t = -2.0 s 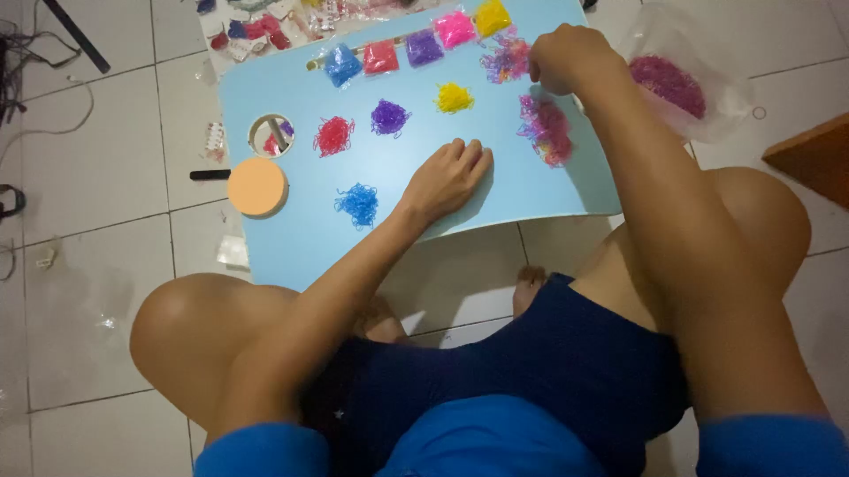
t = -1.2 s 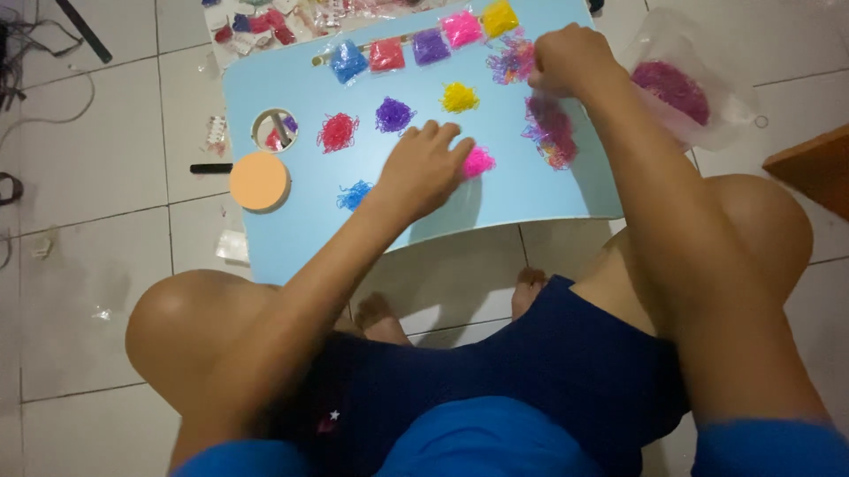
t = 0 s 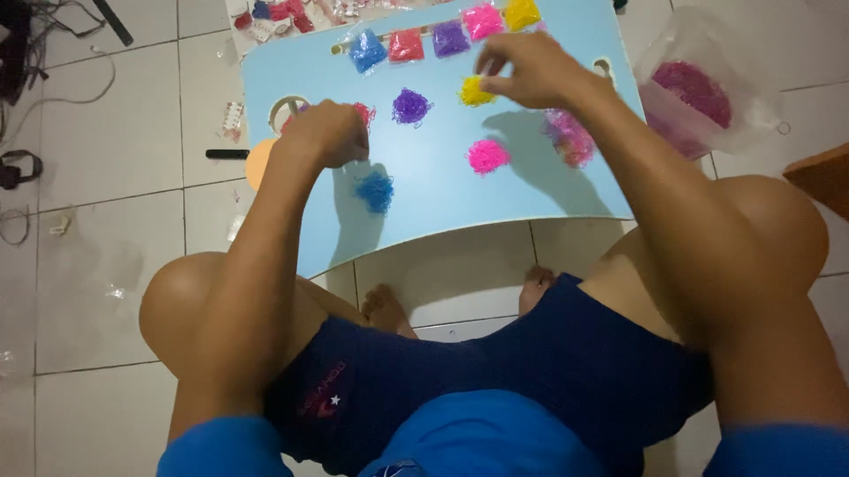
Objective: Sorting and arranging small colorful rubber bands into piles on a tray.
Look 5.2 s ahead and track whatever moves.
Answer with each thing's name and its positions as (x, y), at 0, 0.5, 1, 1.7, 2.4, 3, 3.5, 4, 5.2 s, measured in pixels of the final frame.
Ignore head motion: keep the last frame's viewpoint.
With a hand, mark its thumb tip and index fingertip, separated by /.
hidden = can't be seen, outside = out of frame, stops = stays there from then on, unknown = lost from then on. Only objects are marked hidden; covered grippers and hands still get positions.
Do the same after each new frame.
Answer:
left hand: (352, 157)/(362, 155) (395, 171)/(384, 167) (408, 183)/(406, 180) (413, 167)/(410, 167) (341, 117)/(351, 124) (406, 146)/(391, 137) (427, 188)/(412, 167) stops
right hand: (482, 85)/(478, 73) (581, 81)/(565, 77) (556, 111)/(542, 102) (536, 95)/(529, 98) (505, 111)/(502, 85) (579, 77)/(559, 77) (558, 70)/(547, 70) (526, 67)/(519, 67) (551, 84)/(541, 75)

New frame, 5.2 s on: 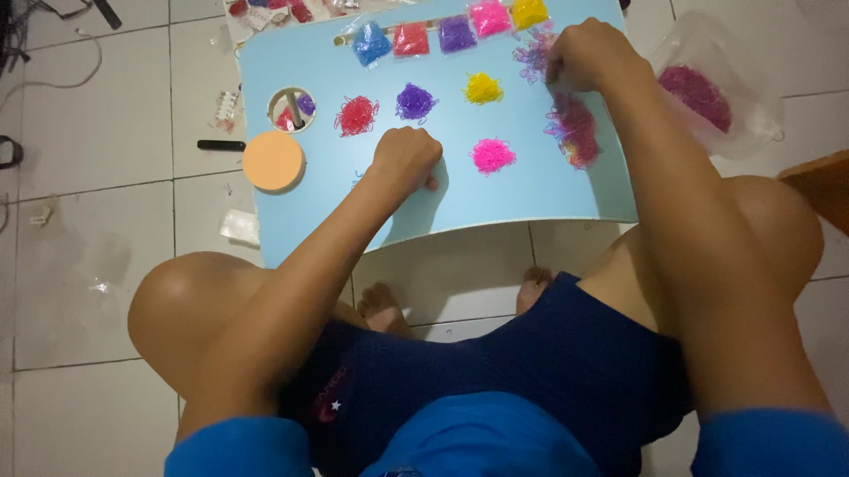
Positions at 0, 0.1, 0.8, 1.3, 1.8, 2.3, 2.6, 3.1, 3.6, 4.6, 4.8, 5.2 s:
small purple rubber band: hidden hidden hidden hidden hidden hidden hidden (518, 54) (465, 91) (431, 91) (411, 90) hidden
left hand: (427, 186)/(417, 169) (430, 186)/(418, 164) (427, 185)/(416, 170) (428, 185)/(418, 167) (428, 187)/(423, 162) (426, 187)/(419, 170) (430, 188)/(425, 161) (440, 177)/(427, 155) (464, 87)/(470, 101) (425, 92)/(426, 99) (403, 89)/(401, 98) (424, 97)/(426, 98)
right hand: (559, 85)/(548, 76) (560, 85)/(548, 75) (541, 65)/(534, 66) (545, 62)/(541, 56) (537, 62)/(539, 56) (532, 64)/(529, 54) (535, 58)/(533, 55) (520, 56)/(522, 59) (473, 87)/(475, 89) (501, 79)/(494, 76) (541, 49)/(532, 43) (547, 67)/(547, 53)

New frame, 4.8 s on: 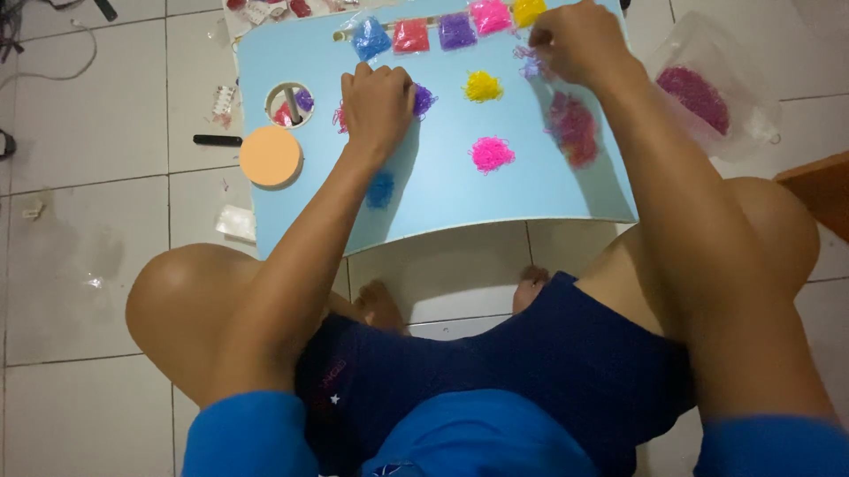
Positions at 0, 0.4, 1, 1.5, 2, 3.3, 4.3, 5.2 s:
small yellow rubber band: hidden hidden hidden hidden hidden hidden (532, 56) (490, 75)
left hand: (404, 85)/(402, 95) (426, 93)/(427, 94) (448, 131)/(445, 137) (442, 134)/(437, 144) stops
right hand: (543, 47)/(534, 41) (548, 66)/(549, 51) (552, 77)/(547, 70) (550, 68)/(540, 65) (549, 51)/(548, 47) (563, 69)/(559, 62) (547, 59)/(533, 62) (497, 74)/(491, 73)

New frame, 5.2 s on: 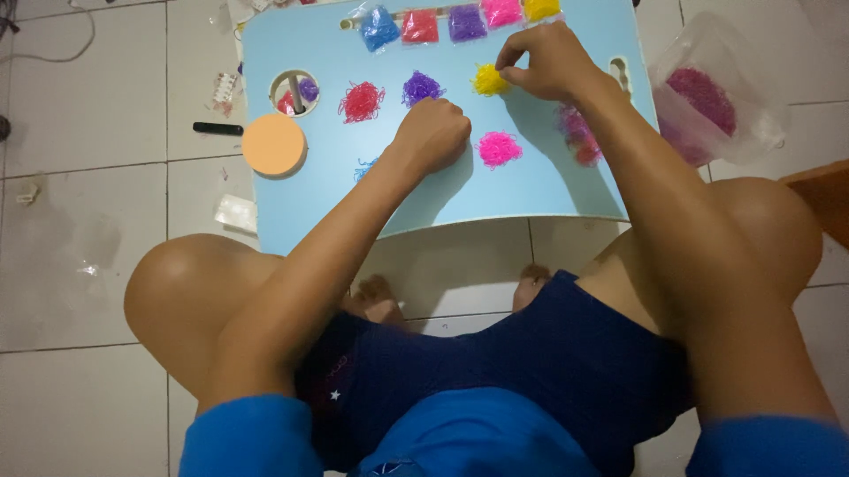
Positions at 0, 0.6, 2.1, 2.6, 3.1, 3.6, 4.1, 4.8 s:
small pink rubber band: hidden hidden hidden hidden hidden (542, 93) (514, 102) hidden
left hand: (445, 134)/(442, 139) (448, 136)/(448, 136) (444, 136)/(441, 140) (453, 137)/(448, 136) (440, 137)/(438, 143) (443, 135)/(440, 143) (460, 119)/(462, 116) (498, 148)/(539, 136)
right hand: (506, 70)/(500, 69) (507, 70)/(497, 67) (569, 86)/(581, 84) (570, 87)/(579, 74) (563, 83)/(587, 88) (550, 92)/(548, 90) (517, 106)/(516, 99) (597, 69)/(575, 66)

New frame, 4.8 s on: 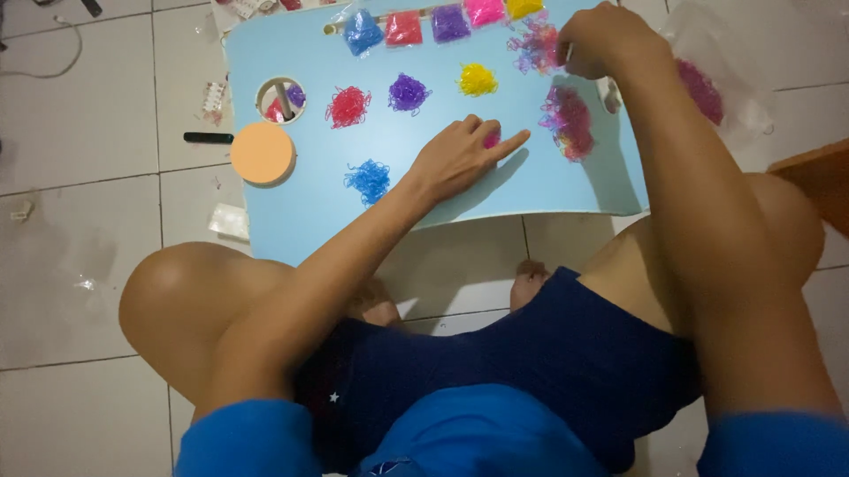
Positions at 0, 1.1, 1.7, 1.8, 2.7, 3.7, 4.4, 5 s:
small red rubber band: hidden hidden hidden hidden hidden (543, 108) (475, 101) hidden
left hand: (486, 146)/(526, 132) (486, 147)/(502, 142) (491, 160)/(509, 128) (507, 145)/(500, 107) (362, 153)/(356, 154) (430, 184)/(420, 172) (477, 93)/(476, 107) (332, 82)/(341, 80)
right hand: (580, 64)/(560, 61) (549, 123)/(545, 121) (532, 97)/(522, 96) (518, 99)/(509, 92) (501, 73)/(500, 62) (555, 112)/(546, 104) (470, 107)/(477, 98) (514, 94)/(514, 74)

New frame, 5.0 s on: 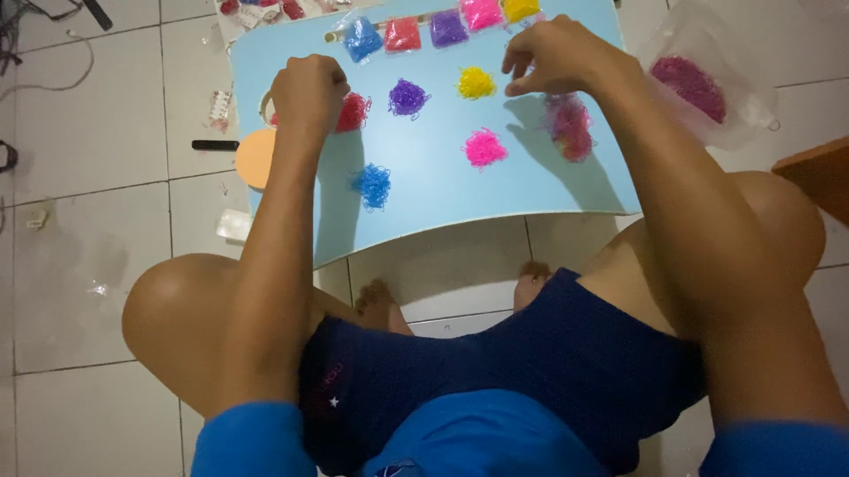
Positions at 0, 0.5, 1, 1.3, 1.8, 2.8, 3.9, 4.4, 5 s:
small purple rubber band: hidden hidden hidden hidden hidden hidden (457, 84) (410, 82) hidden
left hand: (332, 88)/(340, 86) (406, 142)/(398, 124) (389, 123)/(401, 58) (399, 112)/(421, 65) (409, 109)/(424, 81) (414, 98)/(418, 85) (455, 88)/(457, 94) (392, 94)/(411, 79) (434, 106)/(418, 53)
right hand: (510, 96)/(510, 76) (581, 50)/(554, 46) (562, 60)/(544, 51) (571, 55)/(547, 53) (570, 65)/(552, 64) (539, 58)/(543, 56) (463, 78)/(465, 89) (475, 82)/(476, 78) (480, 79)/(480, 76)

